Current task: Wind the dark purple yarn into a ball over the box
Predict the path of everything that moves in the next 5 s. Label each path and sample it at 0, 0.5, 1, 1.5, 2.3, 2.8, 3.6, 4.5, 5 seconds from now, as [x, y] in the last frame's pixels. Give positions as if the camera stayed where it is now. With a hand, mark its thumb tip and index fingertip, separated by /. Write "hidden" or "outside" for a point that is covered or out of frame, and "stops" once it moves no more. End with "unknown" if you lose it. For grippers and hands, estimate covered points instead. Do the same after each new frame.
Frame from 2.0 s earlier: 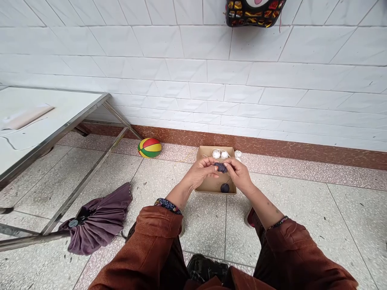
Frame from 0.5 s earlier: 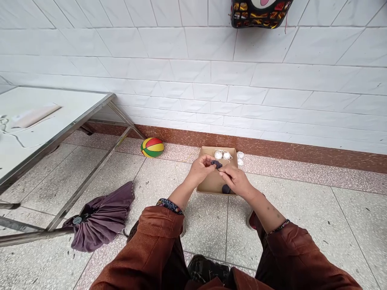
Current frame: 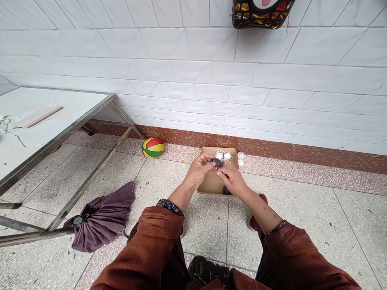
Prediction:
small dark purple yarn bundle: [217, 163] [224, 171] [218, 167] [205, 157] [220, 169] [217, 165] [223, 172] [226, 175] [218, 164]
left hand: [217, 163]/[213, 160] [224, 173]/[220, 166] [221, 169]/[215, 164] [206, 158]/[201, 156] [222, 172]/[216, 167] [220, 168]/[215, 164] [225, 175]/[220, 170] [225, 176]/[226, 161] [219, 167]/[217, 161]
right hand: [217, 173]/[215, 176] [225, 162]/[224, 167] [221, 165]/[219, 168] [207, 183]/[206, 186] [224, 167]/[222, 169] [223, 170]/[221, 173] [230, 163]/[230, 166] [230, 162]/[229, 166] [219, 177]/[219, 180]

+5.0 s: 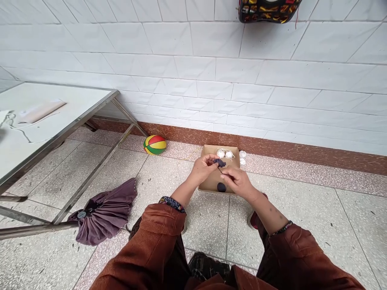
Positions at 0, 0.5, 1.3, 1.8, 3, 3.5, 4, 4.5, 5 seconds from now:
small dark purple yarn bundle: [220, 163] [220, 161] [216, 158] [225, 163] [220, 161] [227, 171] [218, 162] [222, 163] [225, 173]
round dark purple yarn ball: [221, 187] [221, 187] [221, 187] [221, 187] [217, 186] [206, 185] stops
left hand: [221, 165]/[219, 160] [220, 162]/[219, 158] [217, 159]/[214, 155] [223, 164]/[222, 159] [221, 164]/[218, 159] [225, 175]/[225, 164] [220, 167]/[216, 160] [221, 167]/[219, 160] [225, 179]/[225, 171]
right hand: [222, 175]/[221, 178] [222, 171]/[220, 175] [219, 175]/[219, 178] [225, 168]/[223, 172] [222, 174]/[221, 177] [229, 164]/[227, 168] [221, 177]/[219, 179] [222, 170]/[219, 172] [231, 163]/[231, 167]

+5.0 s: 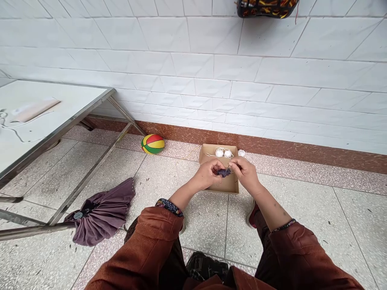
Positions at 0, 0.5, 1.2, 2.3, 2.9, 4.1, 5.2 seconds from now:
small dark purple yarn bundle: [223, 172] [215, 160] [214, 159] [226, 170] [220, 162] [221, 160] [231, 171]
left hand: [223, 179]/[223, 171] [217, 164]/[211, 156] [215, 163]/[210, 155] [224, 176]/[225, 165] [221, 167]/[216, 157] [223, 165]/[217, 155] [229, 176]/[228, 162]
right hand: [229, 163]/[229, 166] [217, 176]/[215, 178] [215, 180]/[215, 184] [231, 164]/[230, 166] [225, 171]/[223, 174] [222, 175]/[221, 179] [235, 161]/[233, 165]

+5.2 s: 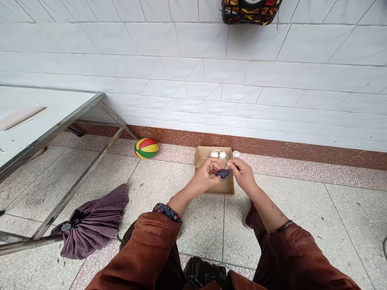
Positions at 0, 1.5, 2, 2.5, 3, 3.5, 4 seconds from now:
small dark purple yarn bundle: [224, 173] [220, 169] [215, 171] [215, 166] [222, 176] [215, 173] [212, 167]
left hand: [222, 179]/[220, 164] [219, 176]/[219, 161] [216, 176]/[215, 161] [214, 172]/[211, 157] [219, 182]/[219, 165] [212, 177]/[217, 163] [209, 171]/[208, 156]
right hand: [228, 164]/[226, 168] [223, 168]/[221, 173] [221, 174]/[218, 177] [216, 178]/[215, 182] [222, 168]/[223, 173] [220, 175]/[219, 178] [214, 178]/[215, 182]

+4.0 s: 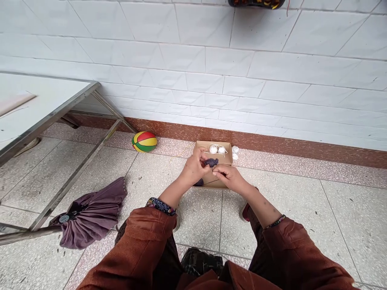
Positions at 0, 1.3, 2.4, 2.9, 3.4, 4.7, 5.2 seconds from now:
small dark purple yarn bundle: [211, 163] [218, 166] [215, 165] [217, 159] [214, 157] [219, 166] [216, 166]
left hand: [208, 167]/[207, 151] [213, 170]/[212, 154] [211, 169]/[214, 159] [219, 164]/[215, 156] [215, 161]/[210, 155] [218, 170]/[216, 157] [217, 172]/[213, 158]
right hand: [213, 173]/[214, 178] [218, 165]/[218, 169] [217, 164]/[215, 168] [222, 158]/[220, 165] [216, 164]/[217, 170] [219, 162]/[218, 167] [225, 159]/[224, 163]

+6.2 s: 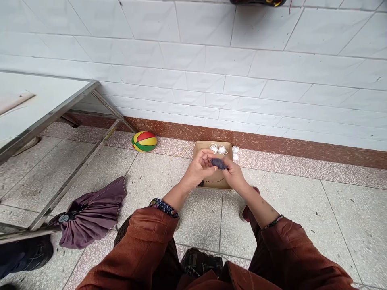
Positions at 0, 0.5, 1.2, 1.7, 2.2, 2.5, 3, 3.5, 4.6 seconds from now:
small dark purple yarn bundle: [219, 164] [217, 167] [216, 165] [214, 159] [220, 167] [213, 160] [219, 169] [210, 159] [220, 165]
left hand: [218, 169]/[213, 154] [217, 172]/[214, 157] [215, 171]/[213, 155] [213, 165]/[209, 150] [218, 173]/[217, 157] [214, 164]/[209, 151] [219, 174]/[217, 158] [212, 165]/[207, 151] [219, 171]/[215, 156]
right hand: [218, 164]/[217, 168] [226, 160]/[224, 163] [222, 163]/[220, 166] [213, 171]/[212, 174] [221, 161]/[221, 166] [215, 168]/[215, 173] [224, 159]/[223, 163] [214, 172]/[213, 176] [220, 160]/[220, 165]

